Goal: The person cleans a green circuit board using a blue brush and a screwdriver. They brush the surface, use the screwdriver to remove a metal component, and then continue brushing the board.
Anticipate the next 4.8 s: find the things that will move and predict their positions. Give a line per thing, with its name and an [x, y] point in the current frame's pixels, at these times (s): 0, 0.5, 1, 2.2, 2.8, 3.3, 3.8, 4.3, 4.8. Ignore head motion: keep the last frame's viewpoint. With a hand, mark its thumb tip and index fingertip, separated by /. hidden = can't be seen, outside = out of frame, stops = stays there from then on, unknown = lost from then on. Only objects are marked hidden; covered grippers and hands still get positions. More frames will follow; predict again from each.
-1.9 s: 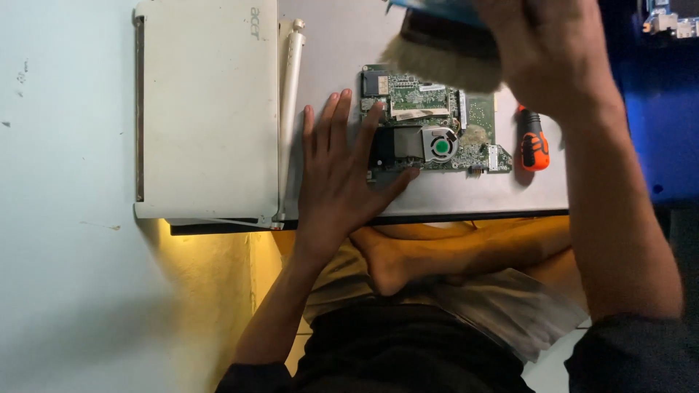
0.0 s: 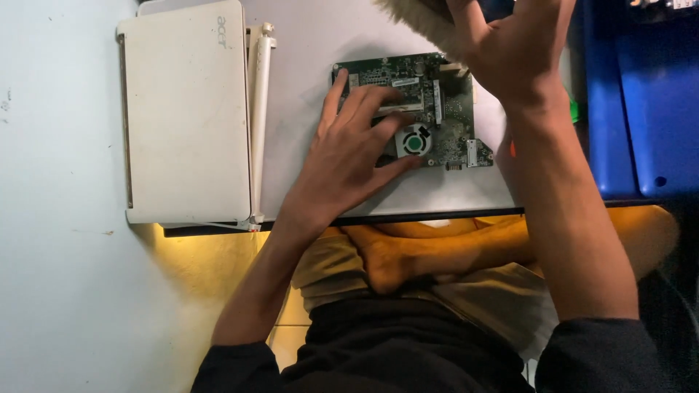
blue-handled brush: hidden hidden hidden [475, 103] [433, 155] [487, 116] [466, 146] [411, 132] [461, 112]
small cooling fan: [413, 142] [409, 109] [404, 104] hidden [404, 102] stops
left hand: [425, 161]/[412, 122] [412, 89]/[413, 86] [403, 83]/[400, 95] [407, 97]/[417, 64] [395, 89]/[406, 66] [396, 93]/[408, 68] [394, 91]/[406, 74] [393, 87]/[399, 76] [393, 176]/[377, 113]

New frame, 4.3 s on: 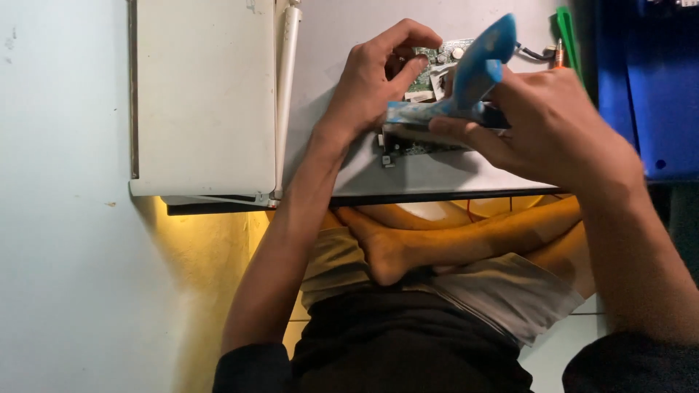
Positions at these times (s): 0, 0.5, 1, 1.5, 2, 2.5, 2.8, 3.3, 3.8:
blue-handled brush: [453, 107] [499, 91] [527, 101] [523, 113] [522, 120] [476, 114] outside [428, 38] [427, 19]
left hand: [431, 65]/[441, 52] [424, 154]/[410, 92] [421, 151]/[405, 90] [422, 150]/[427, 89] [421, 150]/[412, 133] [427, 154]/[399, 75] [427, 149]/[361, 58] [425, 148]/[371, 61] [427, 150]/[370, 58]
right hand: [451, 131]/[466, 91] [485, 111]/[512, 74] [500, 119]/[528, 77] [486, 145]/[518, 107] [507, 122]/[546, 99] [463, 123]/[487, 106] [396, 3]/outside [436, 9]/outside [423, 33]/outside

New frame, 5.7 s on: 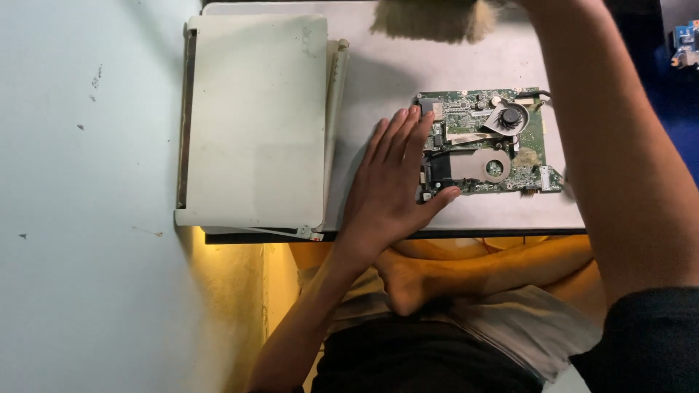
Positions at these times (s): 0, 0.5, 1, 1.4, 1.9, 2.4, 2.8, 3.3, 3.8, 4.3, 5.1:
blue-handled brush: hidden hidden [515, 13] [398, 112] [385, 104] [388, 100] [394, 101] stops
bunch of small black screws: hidden [433, 21] [433, 21] [433, 21] [428, 18] [434, 27] [433, 26] outside outside hidden hidden
left hand: [459, 189]/[433, 117] [461, 191]/[434, 114] [461, 195]/[435, 116] [472, 184]/[434, 108] [431, 169]/[405, 106] [435, 172]/[409, 109] [439, 172]/[418, 98] [439, 175]/[414, 103] [438, 174]/[416, 99] [439, 168]/[417, 99] [438, 174]/[415, 102]

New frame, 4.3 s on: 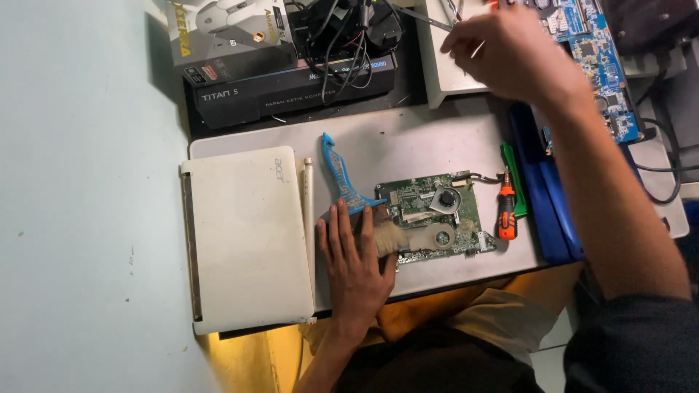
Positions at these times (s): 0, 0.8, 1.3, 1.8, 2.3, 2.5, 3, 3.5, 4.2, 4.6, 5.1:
blue-handled brush: [352, 202] [350, 205] [350, 205] [356, 201] [356, 201] [358, 202] [359, 202] [354, 211] [377, 189] [365, 180] [423, 181]
orange and black screwdriver: [506, 206] [506, 206] [506, 206] [506, 206] [506, 206] [506, 206] [506, 206] [506, 206] [517, 221] [543, 238] [515, 262]
tiny black screw: [383, 129] [383, 129] [383, 129] [378, 132] [395, 127] [452, 62] [475, 37] hidden hidden hidden hidden
left hand: [394, 249]/[367, 207] [394, 252]/[366, 211] [395, 252]/[366, 209] [392, 250]/[372, 208] [394, 249]/[370, 209] [396, 249]/[371, 208] [396, 249]/[372, 208] [376, 243]/[384, 228] [379, 217]/[386, 209] [355, 218]/[385, 196] [357, 179]/[372, 156]
right hand: [453, 56]/[441, 58] [401, 117]/[395, 117] [389, 130]/[382, 127] [388, 136]/[389, 145] [399, 127]/[404, 124] [457, 62]/[451, 60] [485, 46]/[475, 45] [495, 288]/[489, 284] [504, 235]/[514, 224] [551, 257]/[553, 227] [531, 275]/[513, 252]

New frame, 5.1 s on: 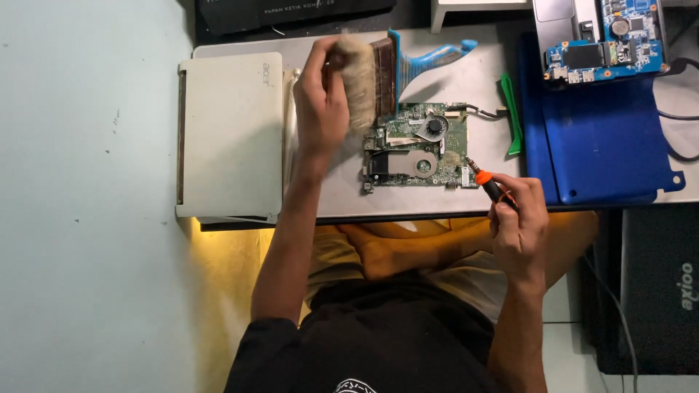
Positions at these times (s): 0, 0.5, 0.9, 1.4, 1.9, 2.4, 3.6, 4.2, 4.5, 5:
blue-handled brush: [393, 72] [386, 55] [379, 73] stops
orange and black screwdriver: [491, 188] [471, 188] [468, 128] [451, 142] [443, 156] [461, 160] [427, 152] [427, 154] [431, 154] [428, 147]
left hand: [333, 72]/[347, 44] [354, 35]/[326, 4] [384, 133]/[387, 110] [382, 142]/[377, 110] [374, 142]/[376, 110] [410, 172]/[413, 143] [409, 175]/[426, 148] [407, 176]/[420, 146] [407, 176]/[410, 142] [406, 175]/[408, 144]
right hand: [505, 201]/[491, 178] [485, 198]/[467, 179] [485, 121]/[483, 101] [487, 122]/[487, 111] [490, 126]/[486, 122] [508, 127]/[504, 137] [439, 122]/[489, 136] [412, 111]/[453, 118] [425, 142]/[441, 127] [442, 139]/[446, 114]

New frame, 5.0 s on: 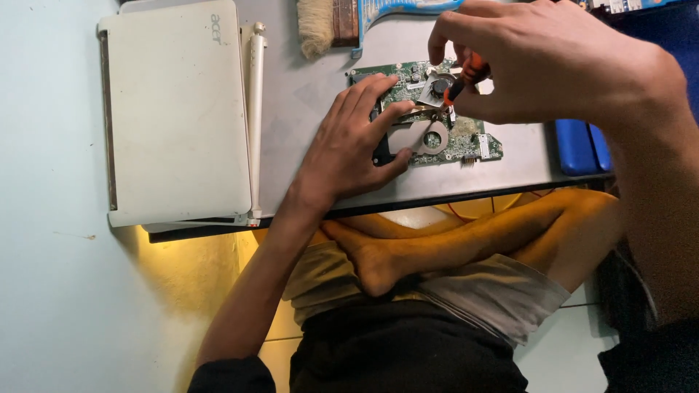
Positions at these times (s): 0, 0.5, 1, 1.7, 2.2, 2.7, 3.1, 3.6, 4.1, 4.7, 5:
orange and black screwdriver: [462, 81] [455, 82] [461, 81] [460, 74] [456, 53] [490, 32] [442, 86] [432, 91] [429, 92] [381, 105] [385, 100]
tiny metal screw: hidden hidden hidden [432, 116] [398, 97] [392, 49] hidden hidden hidden hidden hidden
left hand: [408, 149]/[409, 107] [410, 150]/[408, 105] [409, 149]/[408, 104] [410, 147]/[409, 103] [395, 104]/[393, 100] [393, 56]/[385, 51] [377, 81]/[378, 71] [380, 134]/[377, 118] [377, 134]/[377, 119] [372, 137]/[370, 122] [373, 138]/[367, 123]
right hand: [455, 94]/[458, 61] [419, 78]/[466, 43] [440, 99]/[457, 55] [448, 68]/[476, 47] [434, 51]/[454, 43] [511, 4]/[519, 14] [448, 59]/[462, 60] [430, 67]/[445, 66] [434, 61]/[447, 61] [378, 92]/[430, 98] [392, 113]/[393, 107]

